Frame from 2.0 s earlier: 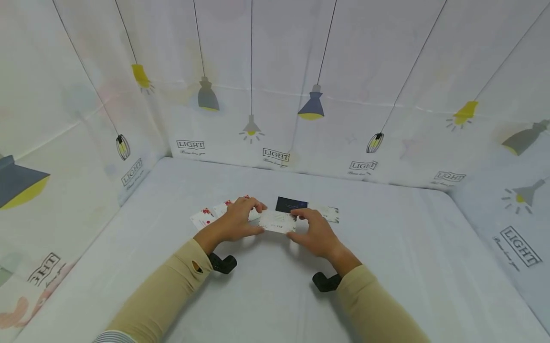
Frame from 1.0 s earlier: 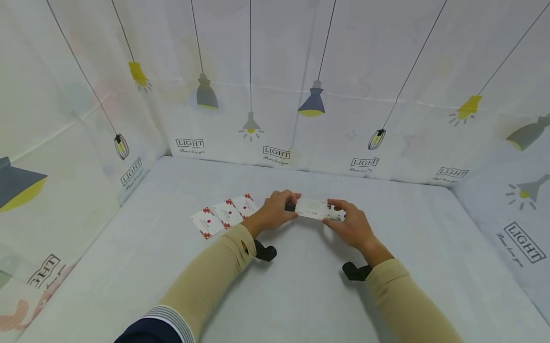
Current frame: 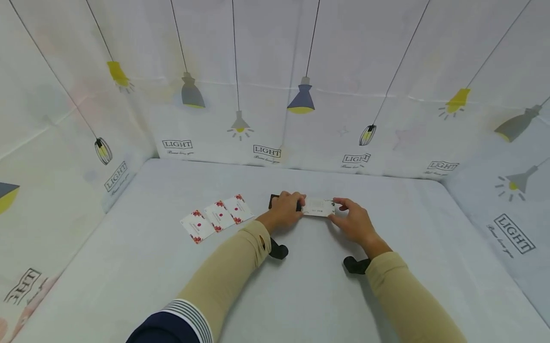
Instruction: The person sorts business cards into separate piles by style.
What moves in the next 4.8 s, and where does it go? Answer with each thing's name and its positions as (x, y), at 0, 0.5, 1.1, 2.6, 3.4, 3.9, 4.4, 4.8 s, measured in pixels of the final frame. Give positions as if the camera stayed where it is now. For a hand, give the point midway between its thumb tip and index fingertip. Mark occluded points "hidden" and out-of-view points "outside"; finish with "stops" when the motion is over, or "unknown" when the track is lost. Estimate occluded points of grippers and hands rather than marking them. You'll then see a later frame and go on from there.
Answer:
left hand: (309, 209) (310, 209) (309, 209) (293, 216) (254, 216) (238, 210) (236, 205) (238, 204)
right hand: (337, 206) (337, 207) (336, 209) (329, 212) (288, 214) (262, 218) (252, 215) (249, 215)

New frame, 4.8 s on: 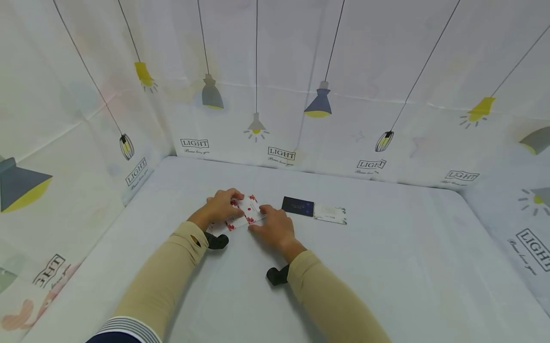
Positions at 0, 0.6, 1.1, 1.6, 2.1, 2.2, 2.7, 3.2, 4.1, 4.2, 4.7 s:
white business card with red flowers: (250, 210) (253, 210) (255, 214) (258, 216) (257, 212) (259, 209) (260, 201) stops
left hand: (251, 204) (253, 204) (254, 208) (258, 211) (258, 206) (257, 205) (259, 197) stops
right hand: (262, 216) (268, 215) (272, 216) (273, 216) (275, 213) (275, 210) (279, 203) stops

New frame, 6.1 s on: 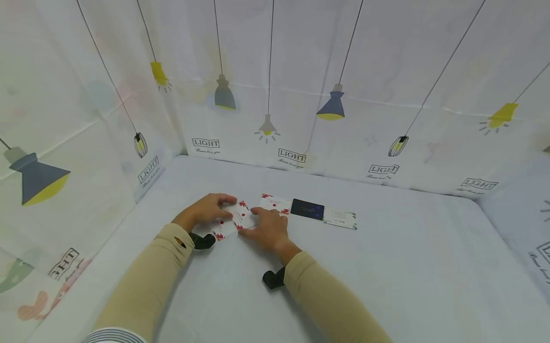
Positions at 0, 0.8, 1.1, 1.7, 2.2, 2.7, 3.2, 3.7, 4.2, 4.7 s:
white business card with red flowers: (242, 215) (243, 218) (244, 219) (247, 221) (247, 223) (251, 218) (263, 210) (274, 203) stops
left hand: (243, 208) (244, 212) (247, 214) (246, 214) (247, 220) (250, 214) (260, 209) (271, 201) stops
right hand: (253, 219) (256, 219) (258, 218) (262, 217) (263, 219) (267, 217) (280, 211) (292, 204) stops

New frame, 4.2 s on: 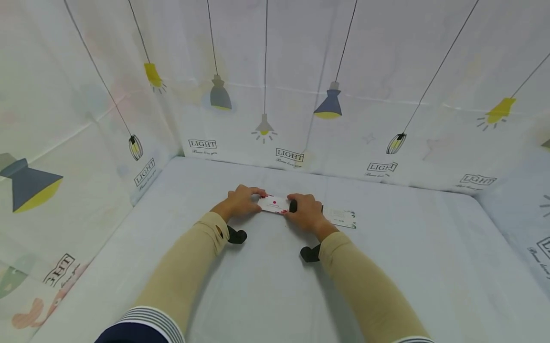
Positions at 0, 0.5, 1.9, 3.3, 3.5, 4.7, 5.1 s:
left hand: (271, 201) (270, 201) (265, 200) (222, 215) (223, 216) (224, 222) (225, 223)
right hand: (293, 204) (292, 204) (292, 203) (230, 234) (232, 232) (241, 231) (245, 228)

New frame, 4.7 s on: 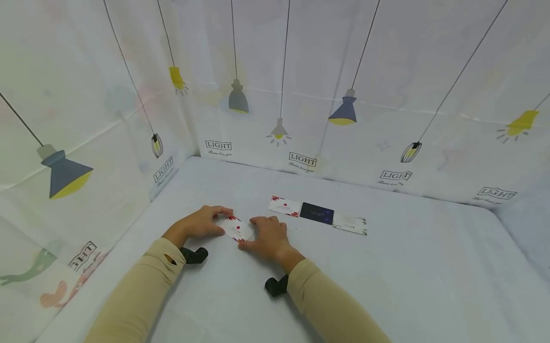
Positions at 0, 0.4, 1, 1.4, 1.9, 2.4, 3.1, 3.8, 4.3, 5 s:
white business card with red flowers: (237, 229) (238, 228) (243, 231) (245, 232) (247, 227) (258, 219) (279, 202) (284, 204) stops
left hand: (236, 222) (237, 223) (239, 227) (241, 226) (246, 226) (257, 217) (276, 198) (281, 199) stops
right hand: (252, 231) (256, 228) (262, 230) (263, 230) (268, 226) (278, 220) (298, 204) (303, 205) stops

